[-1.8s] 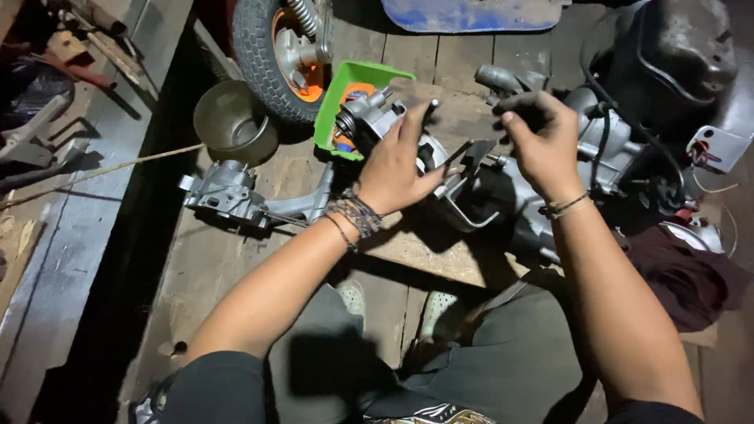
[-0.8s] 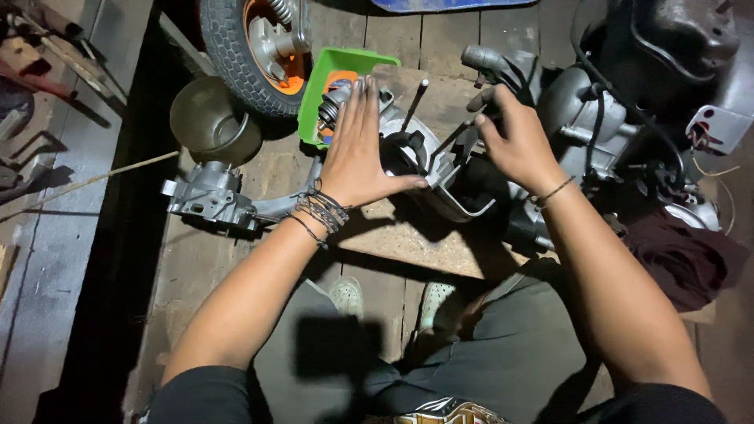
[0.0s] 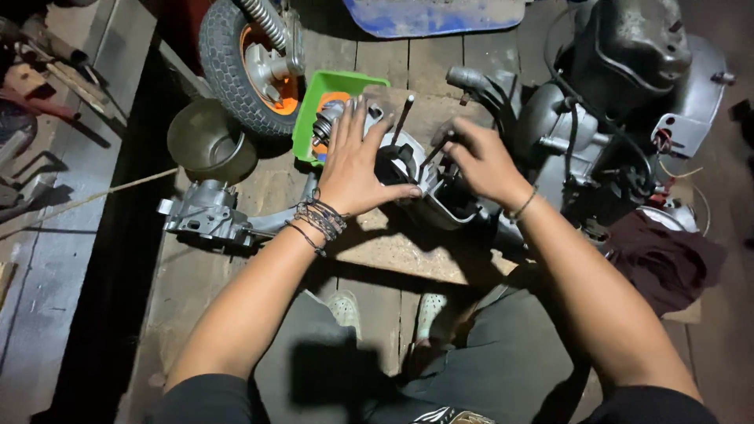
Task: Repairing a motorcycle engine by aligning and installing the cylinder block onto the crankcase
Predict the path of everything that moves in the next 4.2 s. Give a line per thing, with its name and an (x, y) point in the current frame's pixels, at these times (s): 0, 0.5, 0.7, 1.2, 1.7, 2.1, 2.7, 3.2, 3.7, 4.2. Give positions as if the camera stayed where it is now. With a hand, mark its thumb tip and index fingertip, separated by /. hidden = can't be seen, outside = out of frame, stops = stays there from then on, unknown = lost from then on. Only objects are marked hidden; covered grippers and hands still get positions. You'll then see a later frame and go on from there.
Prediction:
small thin metal scraper blade: (445, 159) (449, 157) (453, 154) (446, 161) (453, 156) (450, 168) (454, 159) (452, 166) (462, 153) (448, 170)
right hand: (442, 142)/(439, 136) (459, 141)/(456, 134) (464, 135)/(458, 124) (446, 153)/(450, 136) (462, 143)/(458, 126) (456, 157)/(465, 150) (463, 161)/(468, 151) (466, 169)/(460, 140) (478, 160)/(476, 139) (456, 176)/(452, 162)

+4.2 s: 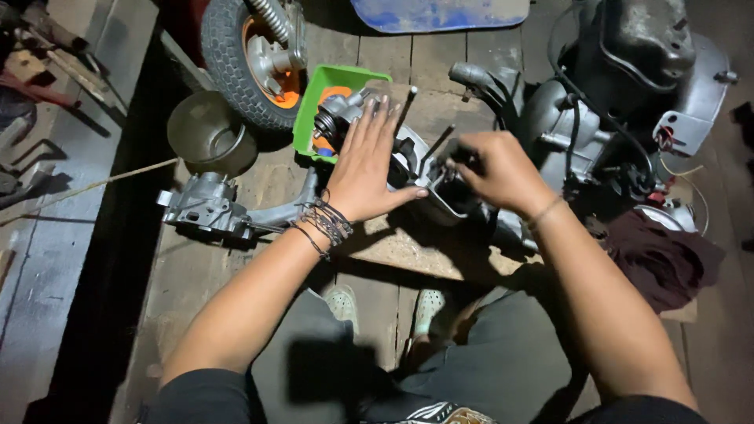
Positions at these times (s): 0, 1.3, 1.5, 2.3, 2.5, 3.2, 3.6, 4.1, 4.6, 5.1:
silver crankcase half with two long studs: (417, 160) (414, 160) (413, 161) (398, 162) (398, 163) (399, 160) stops
small thin metal scraper blade: (448, 165) (458, 145) (445, 151) (439, 142) (457, 135) (446, 149) (463, 120) (451, 140) (445, 142) (436, 104)
left hand: (428, 197)/(400, 107) (428, 199)/(399, 102) (426, 198)/(394, 101) (372, 150)/(379, 124) (371, 144)/(378, 124) (376, 142)/(370, 120) (374, 141)/(369, 123) stops
right hand: (456, 171)/(452, 156) (465, 137)/(471, 128) (439, 141)/(441, 134) (429, 122)/(428, 119) (450, 124)/(446, 114) (441, 133)/(437, 128) (466, 116)/(461, 109) (458, 131)/(458, 118) (440, 122)/(435, 114) (440, 100)/(437, 93)

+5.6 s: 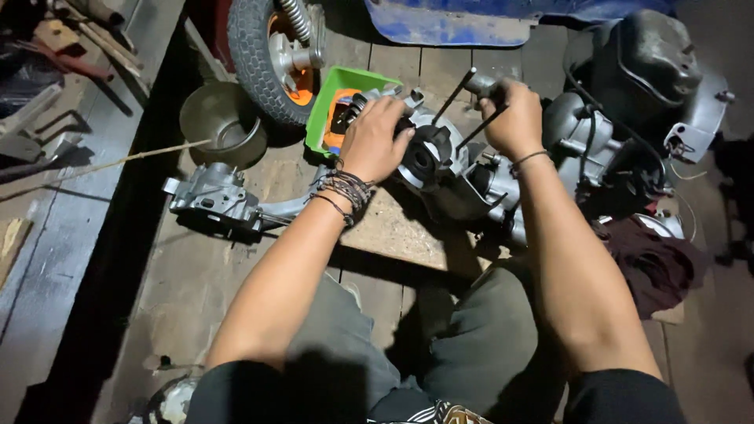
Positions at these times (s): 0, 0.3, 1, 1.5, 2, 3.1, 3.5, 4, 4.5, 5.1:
small thin metal scraper blade: (474, 108) (470, 108) (464, 129) (468, 128) (473, 118) (481, 124) (484, 124) (463, 113) (430, 96) (385, 113)
left hand: (411, 134)/(407, 115) (412, 135)/(407, 116) (408, 129)/(409, 113) (412, 131)/(410, 114) (414, 132)/(410, 113) (414, 133)/(408, 115) (411, 137)/(412, 114) (443, 116)/(447, 110) (423, 103)/(428, 105) (397, 116)/(395, 107)
right hand: (481, 99)/(487, 98) (480, 100)/(481, 98) (458, 113)/(458, 105) (461, 119)/(459, 112) (472, 106)/(471, 103) (482, 110)/(481, 108) (483, 118)/(480, 112) (528, 63)/(539, 50) (438, 97)/(458, 63) (478, 82)/(475, 54)

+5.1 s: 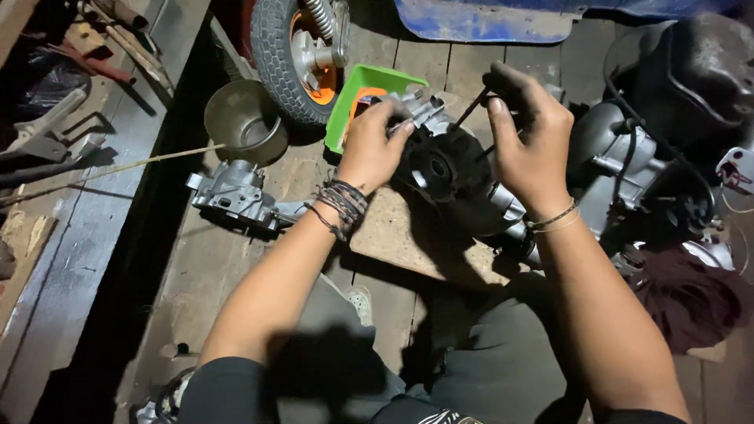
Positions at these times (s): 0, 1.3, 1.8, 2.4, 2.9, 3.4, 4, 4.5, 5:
small thin metal scraper blade: (398, 124) (395, 106) (407, 119) (406, 118) (397, 105) (423, 124) (420, 119) (415, 120) (396, 103)
left hand: (411, 127)/(409, 117) (388, 110)/(387, 111) (416, 122)/(412, 124) (417, 122)/(410, 121) (394, 109)/(393, 113) (431, 133)/(428, 107) (428, 128)/(416, 125) (422, 125)/(414, 123) (394, 113)/(386, 110)
right hand: (496, 99)/(493, 68) (486, 110)/(492, 76) (477, 119)/(483, 89) (480, 115)/(481, 89) (485, 109)/(490, 80) (483, 115)/(483, 90) (486, 112)/(484, 86) (476, 113)/(484, 82) (486, 108)/(491, 80)

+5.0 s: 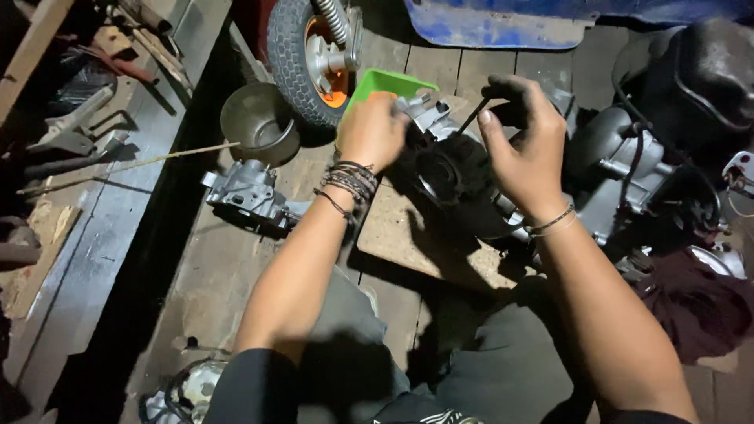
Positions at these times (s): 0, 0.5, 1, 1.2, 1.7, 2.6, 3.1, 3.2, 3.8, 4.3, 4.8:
small thin metal scraper blade: (403, 108) (414, 117) (406, 110) (412, 116) (414, 118) (424, 128) (421, 125) (420, 125) (416, 122) (557, 133) (644, 172)
left hand: (401, 118)/(393, 115) (422, 124)/(412, 127) (402, 113)/(395, 119) (418, 123)/(403, 123) (420, 124)/(410, 122) (422, 132)/(424, 121) (416, 135)/(418, 127) (419, 141)/(424, 131) (422, 127)/(421, 121) (542, 137)/(539, 136) (636, 172)/(637, 169)
right hand: (487, 111)/(491, 85) (484, 115)/(489, 87) (486, 113)/(490, 87) (485, 114)/(487, 86) (482, 112)/(491, 85) (486, 113)/(489, 84) (485, 115)/(491, 86) (483, 115)/(490, 88) (494, 108)/(507, 71) (596, 127)/(614, 88) (751, 169)/outside

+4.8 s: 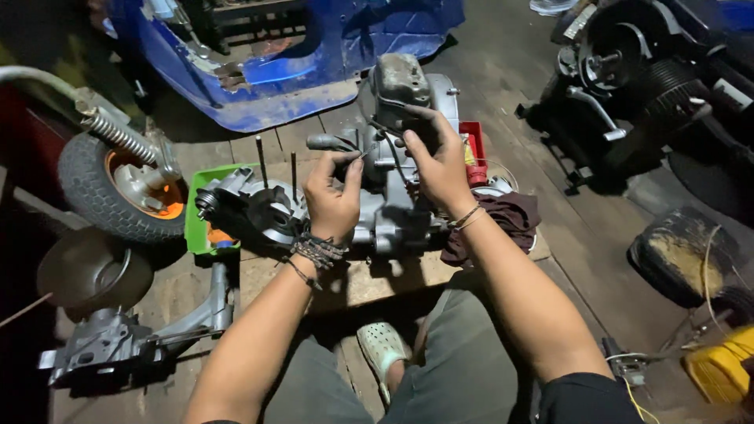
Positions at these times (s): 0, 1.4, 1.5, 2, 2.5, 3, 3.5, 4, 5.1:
silver crankcase half with two long studs: (269, 212) (269, 212) (269, 212) (276, 215) (277, 207) (269, 208) (271, 211) (270, 210) (249, 211)
small thin metal scraper blade: (362, 155) (156, 211) (143, 220) (198, 214) (232, 186) (227, 182) (206, 180) (240, 186) (232, 187)
left hand: (356, 157)/(358, 156) (146, 215)/(150, 218) (136, 224)/(137, 223) (188, 220)/(182, 207) (228, 188)/(227, 182) (223, 187)/(224, 180) (204, 188)/(204, 183) (231, 190)/(229, 183) (234, 190)/(212, 179)
right hand: (412, 130)/(412, 105) (217, 191)/(203, 171) (210, 183)/(200, 169) (263, 139)/(265, 120) (255, 145)/(250, 142) (250, 146)/(246, 143) (259, 147)/(255, 146) (257, 148)/(252, 145) (243, 188)/(241, 187)

